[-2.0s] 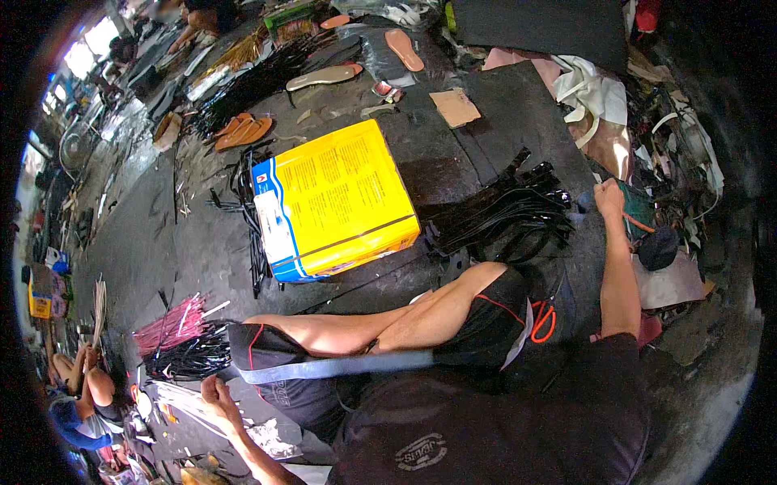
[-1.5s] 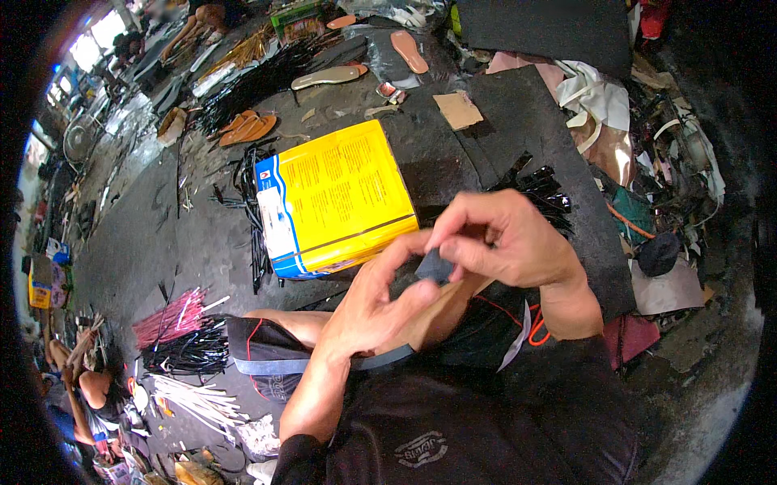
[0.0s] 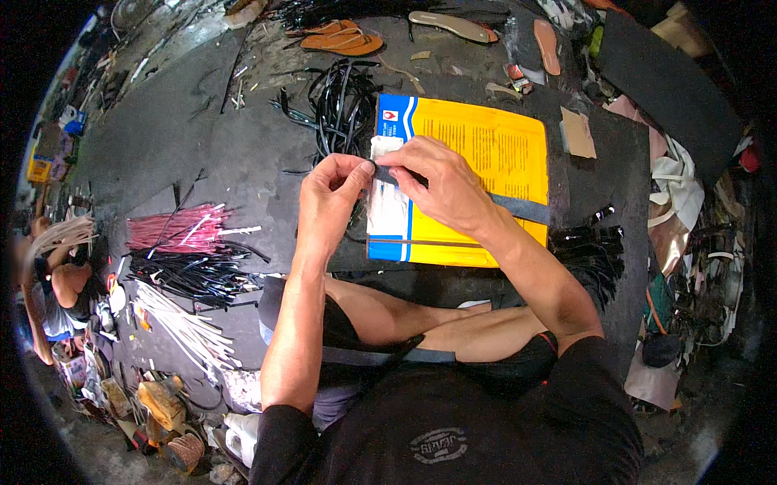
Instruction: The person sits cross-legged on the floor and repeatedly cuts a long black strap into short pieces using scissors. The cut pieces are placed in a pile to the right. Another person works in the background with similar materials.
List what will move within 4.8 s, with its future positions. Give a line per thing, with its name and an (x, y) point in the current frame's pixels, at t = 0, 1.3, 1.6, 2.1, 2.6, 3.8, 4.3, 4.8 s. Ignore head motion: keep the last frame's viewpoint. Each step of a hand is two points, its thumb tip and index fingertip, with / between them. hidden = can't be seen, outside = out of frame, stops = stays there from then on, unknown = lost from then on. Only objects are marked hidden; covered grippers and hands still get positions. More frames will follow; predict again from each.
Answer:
black strap with grey backing: (500, 204) (488, 197) (487, 197) (420, 182) (411, 170) (354, 171) (335, 178) (322, 167)
left hand: (369, 166)/(368, 170) (348, 169)/(353, 172) (331, 175)/(340, 176) (354, 163)/(358, 176) (329, 169)/(333, 180) (336, 169)/(338, 179) (323, 172)/(326, 183) (371, 161)/(370, 174)

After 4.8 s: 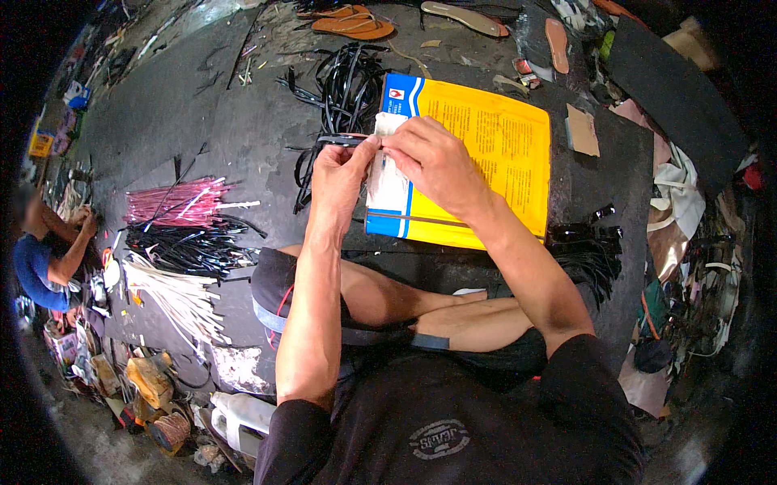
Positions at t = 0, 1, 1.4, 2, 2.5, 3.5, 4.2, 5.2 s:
black strap with grey backing: (325, 141) (332, 88) hidden hidden hidden hidden hidden hidden
black strap with grey backing: (352, 336) (352, 336) (352, 336) (369, 319) (480, 213) (501, 186) (488, 182) (418, 160)
left hand: (375, 137)/(373, 151) (323, 54)/(335, 38) (326, 210)/(317, 200) (376, 346)/(374, 327) (355, 207)/(348, 200) (369, 141)/(370, 148) (368, 143)/(372, 145) (334, 155)/(346, 150)
right hand: (394, 153)/(392, 142) (396, 178)/(411, 131) (405, 170)/(422, 129) (396, 327)/(395, 322) (594, 232)/(597, 239) (399, 156)/(387, 141) (387, 158)/(386, 144) (386, 160)/(386, 144)

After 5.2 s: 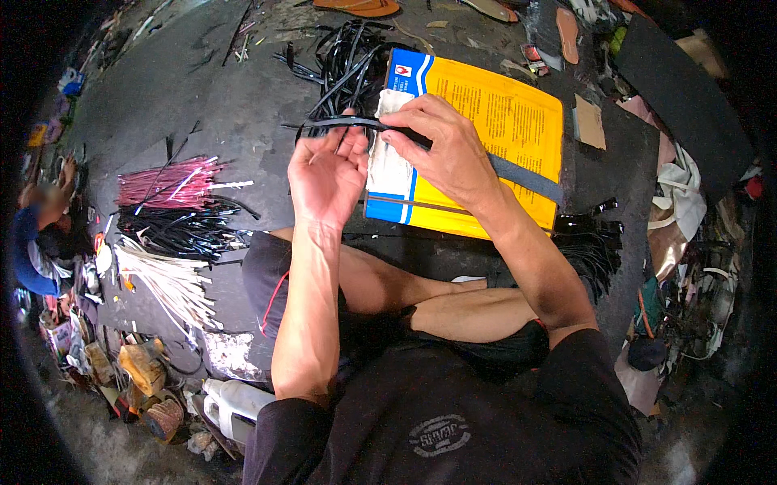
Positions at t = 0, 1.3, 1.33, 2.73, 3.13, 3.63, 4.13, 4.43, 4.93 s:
black strap with grey backing: (422, 141) (371, 130) (376, 132) (334, 135) (312, 133) (303, 140) (303, 142) (327, 99) hidden
left hand: (333, 133)/(346, 128) (334, 122)/(352, 138) (357, 119)/(366, 142) (316, 132)/(318, 140) (374, 124)/(372, 143) (380, 122)/(362, 139) (379, 120)/(361, 132) (293, 69)/(299, 52) (278, 152)/(280, 133)
right hand: (389, 139)/(389, 123) (388, 142)/(390, 130) (387, 144)/(390, 132) (390, 135)/(388, 124) (396, 142)/(396, 131) (407, 147)/(399, 132) (400, 160)/(393, 128) (387, 168)/(397, 117) (584, 270)/(580, 264)

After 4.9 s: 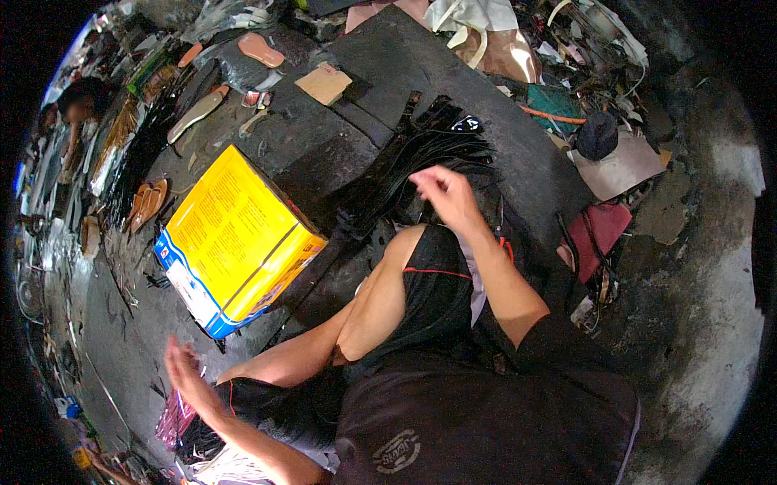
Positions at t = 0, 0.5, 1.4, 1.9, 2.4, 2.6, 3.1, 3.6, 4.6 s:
black strap with grey backing: hidden (376, 177) (322, 213) (319, 308) (388, 227) (522, 104) (315, 295) (267, 225) (245, 225)
black strap with grey backing: hidden (376, 178) (326, 214) (328, 299) (292, 366) (298, 370) (269, 380) stops
left hand: (177, 347)/(174, 336) (207, 369)/(193, 357) (303, 288)/(307, 284) (314, 307)/(319, 304) (234, 437)/(236, 437) (246, 441)/(240, 434) (331, 303)/(338, 268) (194, 304)/(199, 308) (181, 281)/(187, 285)
right hand: (414, 180)/(411, 179) (385, 134)/(389, 137) (343, 179)/(374, 161) (316, 301)/(311, 296) (504, 90)/(500, 93) (533, 88)/(527, 91) (309, 271)/(312, 268) (403, 109)/(399, 106) (195, 274)/(184, 272)

